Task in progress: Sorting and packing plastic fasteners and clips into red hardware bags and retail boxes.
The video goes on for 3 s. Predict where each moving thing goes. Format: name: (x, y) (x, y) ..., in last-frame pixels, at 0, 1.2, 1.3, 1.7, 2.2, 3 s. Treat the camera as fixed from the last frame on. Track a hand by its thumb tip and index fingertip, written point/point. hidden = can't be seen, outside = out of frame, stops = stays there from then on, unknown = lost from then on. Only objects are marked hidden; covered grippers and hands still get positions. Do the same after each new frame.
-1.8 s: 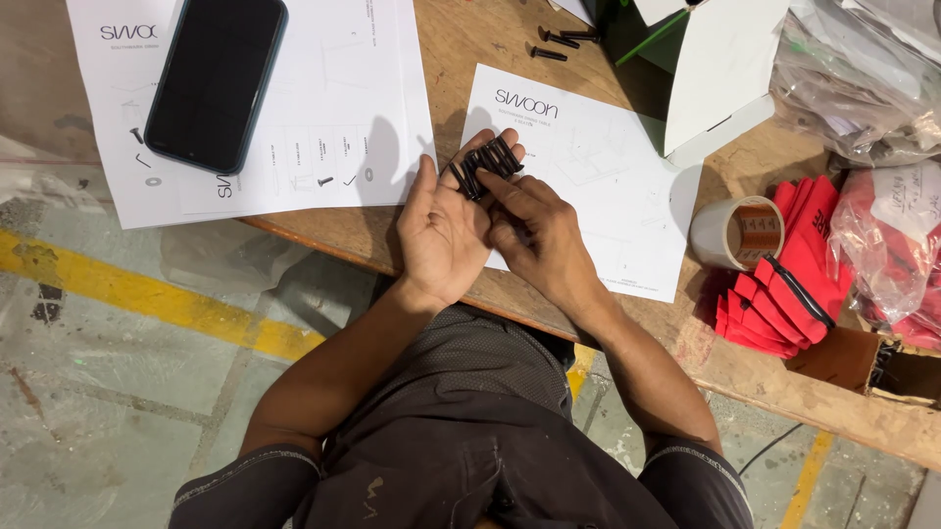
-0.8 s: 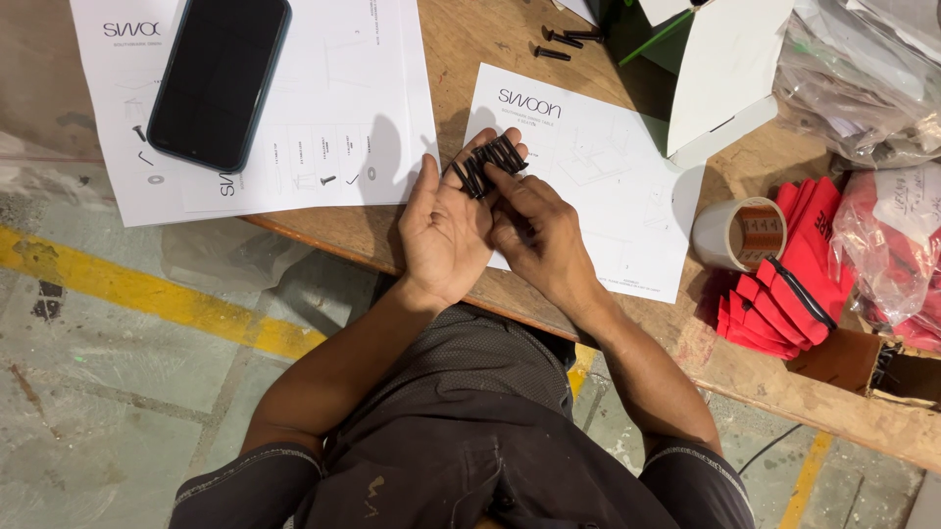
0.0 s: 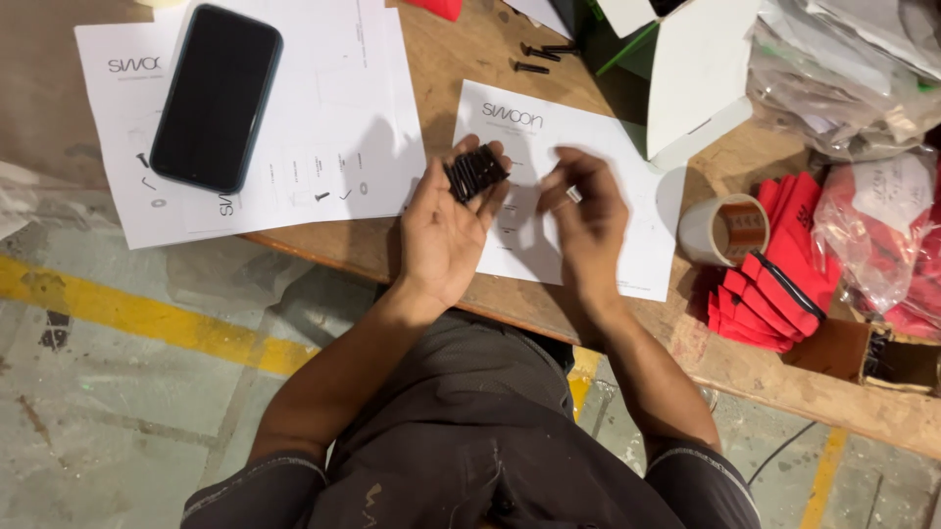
bunch of black screws: (476, 172) (590, 204) (586, 201) (606, 195) (636, 188) (598, 149)
red hardware bag: (794, 253) (812, 268) (816, 267) (935, 216) (535, 106) (572, 107)
left hand: (431, 161)/(473, 141) (786, 250)/(771, 248) (780, 241)/(772, 246) (858, 194)/(911, 181) (559, 144)/(551, 138) (597, 147)/(588, 143)
right hand: (550, 188)/(556, 155) (608, 177)/(596, 158) (606, 174)/(593, 155) (651, 180)/(615, 152) (691, 168)/(649, 147) (687, 104)/(573, 102)

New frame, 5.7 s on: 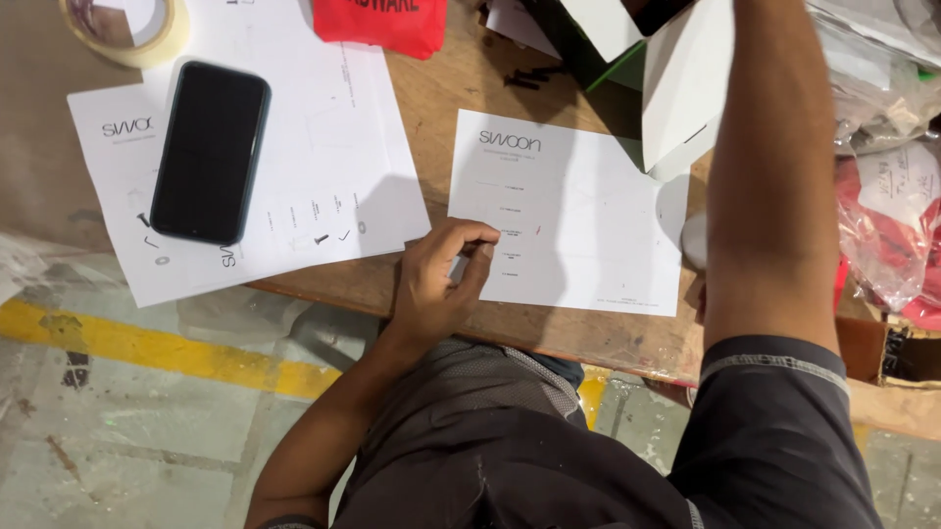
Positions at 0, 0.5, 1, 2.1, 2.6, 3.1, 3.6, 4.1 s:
left hand: (490, 247)/(492, 236) (489, 250)/(490, 236) (495, 235)/(500, 224) (502, 228)/(507, 217) (503, 230)/(509, 219) (501, 234)/(507, 224) (498, 230)/(503, 219) (494, 240)/(495, 228)

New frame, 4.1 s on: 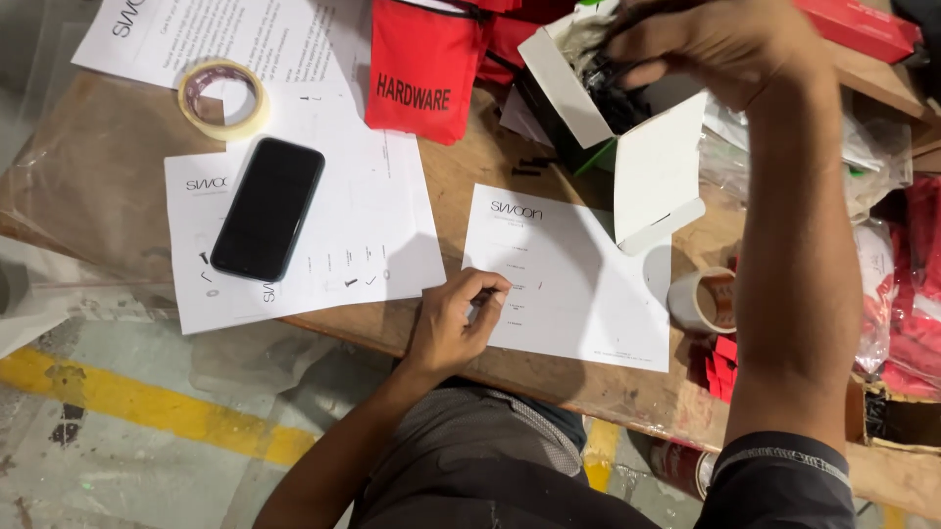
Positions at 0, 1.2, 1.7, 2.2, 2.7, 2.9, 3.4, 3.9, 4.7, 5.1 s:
handful of black screws: (625, 62) (512, 189) stops
bunch of black screws: hidden hidden hidden (530, 229) (488, 288) (483, 288) (482, 295) (485, 297) stops
left hand: (502, 295)/(503, 285) (500, 305)/(503, 298) (504, 293)/(507, 277) (470, 264)/(505, 244) (454, 267)/(503, 254) (450, 270)/(499, 252) (461, 278)/(497, 256) (459, 279)/(495, 258) stops
right hand: (624, 45)/(617, 17) (575, 234)/(566, 223) (579, 249)/(575, 232) (550, 243)/(544, 229) (519, 198)/(526, 189) (537, 214)/(535, 208) (527, 201)/(529, 187) (540, 214)/(535, 197) (552, 244)/(545, 231) (549, 253)/(542, 242)

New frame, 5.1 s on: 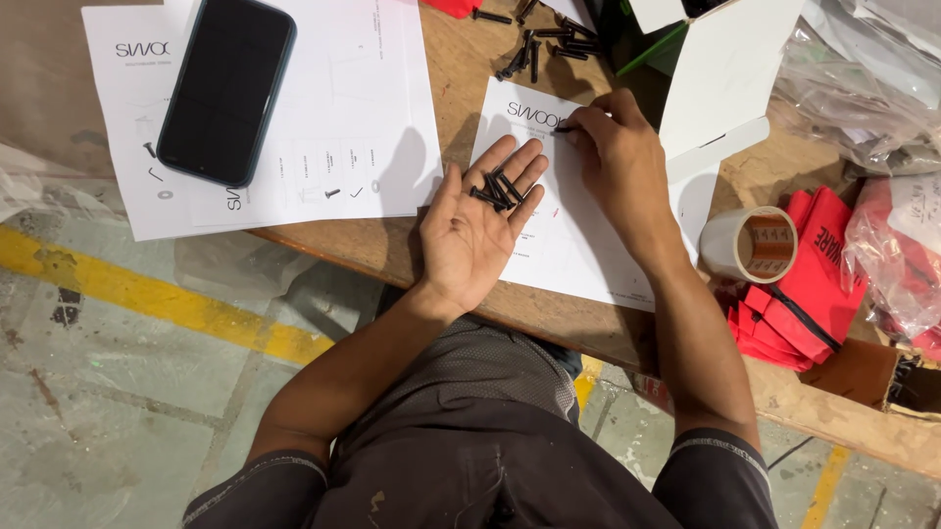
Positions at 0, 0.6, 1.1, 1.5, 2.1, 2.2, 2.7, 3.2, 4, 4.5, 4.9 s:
right hand: (577, 137)/(571, 120) (579, 138)/(579, 125) (521, 199)/(524, 178) (532, 180)/(533, 164) (533, 71)/(539, 70) (546, 76)/(553, 77) (560, 165)/(554, 148) (562, 139)/(563, 124) (562, 89)/(552, 69) (546, 192)/(536, 166) (543, 82)/(534, 59)

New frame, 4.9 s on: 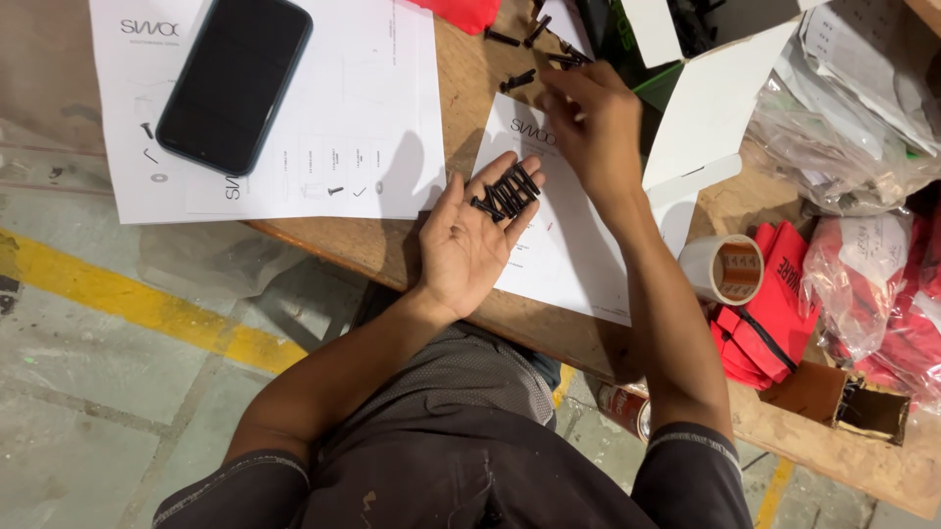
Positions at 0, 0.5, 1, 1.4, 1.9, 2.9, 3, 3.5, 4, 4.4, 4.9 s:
bunch of black screws: (506, 194) (502, 194) (502, 198) (507, 194) (509, 196) (510, 196) (510, 196) (507, 194) (507, 196) (509, 198) (588, 216)
left hand: (452, 174)/(514, 155) (448, 175)/(511, 154) (441, 174)/(512, 155) (443, 173)/(519, 155) (439, 172)/(519, 153) (443, 173)/(519, 152) (442, 173)/(519, 152) (441, 173)/(517, 152) (442, 173)/(518, 153) (448, 171)/(521, 152) (640, 210)/(626, 216)
right hand: (554, 98)/(548, 76) (554, 146)/(554, 121) (531, 202)/(524, 173) (492, 262)/(498, 222) (483, 265)/(491, 225) (497, 254)/(506, 217) (497, 254)/(505, 217) (496, 255)/(516, 209) (501, 247)/(524, 197) (509, 236)/(540, 184) (615, 210)/(579, 184)

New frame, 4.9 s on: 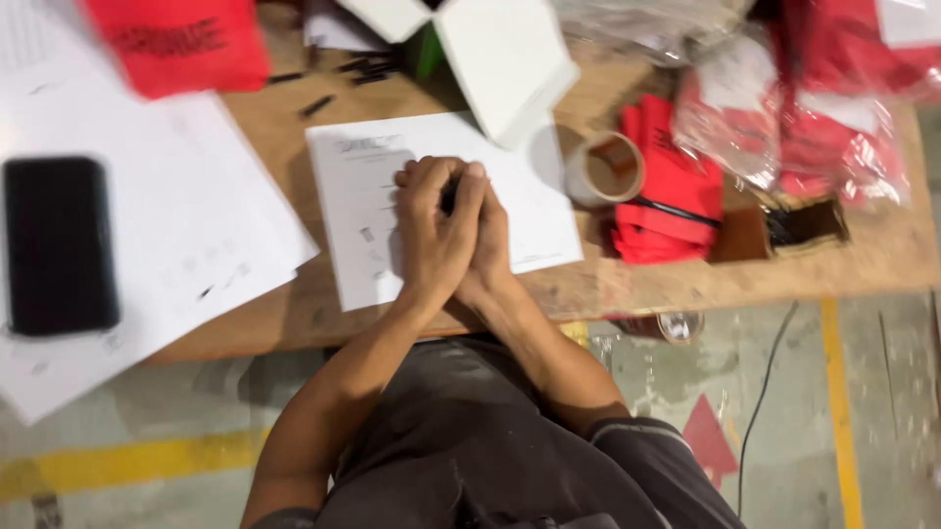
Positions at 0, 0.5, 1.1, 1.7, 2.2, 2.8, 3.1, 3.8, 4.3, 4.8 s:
red hardware bag: (673, 176) (673, 176) (815, 189) (374, 165) (350, 155) (333, 156) (388, 160) (141, 23) (160, 20) (170, 37)
handful of black screws: (365, 68) (365, 68) (365, 68) (365, 68) (365, 68) (365, 68) (365, 68) (365, 68) (365, 68) (305, 35)
bunch of black screws: (450, 194) (512, 201) (502, 196) (525, 189) (453, 170) (428, 142) hidden hidden hidden hidden
left hand: (475, 170)/(475, 179) (691, 219)/(705, 206) (768, 151)/(798, 137) (433, 169)/(420, 163) (427, 162)/(422, 138) (407, 139)/(400, 118) (379, 120)/(374, 99) (109, 70)/(75, 15) (176, 162)/(163, 137) (261, 182)/(260, 168)
right hand: (479, 174)/(440, 166) (536, 161)/(505, 152) (529, 168)/(496, 167) (551, 146)/(514, 144) (480, 142)/(450, 144) (470, 65)/(391, 111) (454, 34)/(371, 113) (257, 109)/(250, 93) (223, 68)/(247, 64) (336, 27)/outside

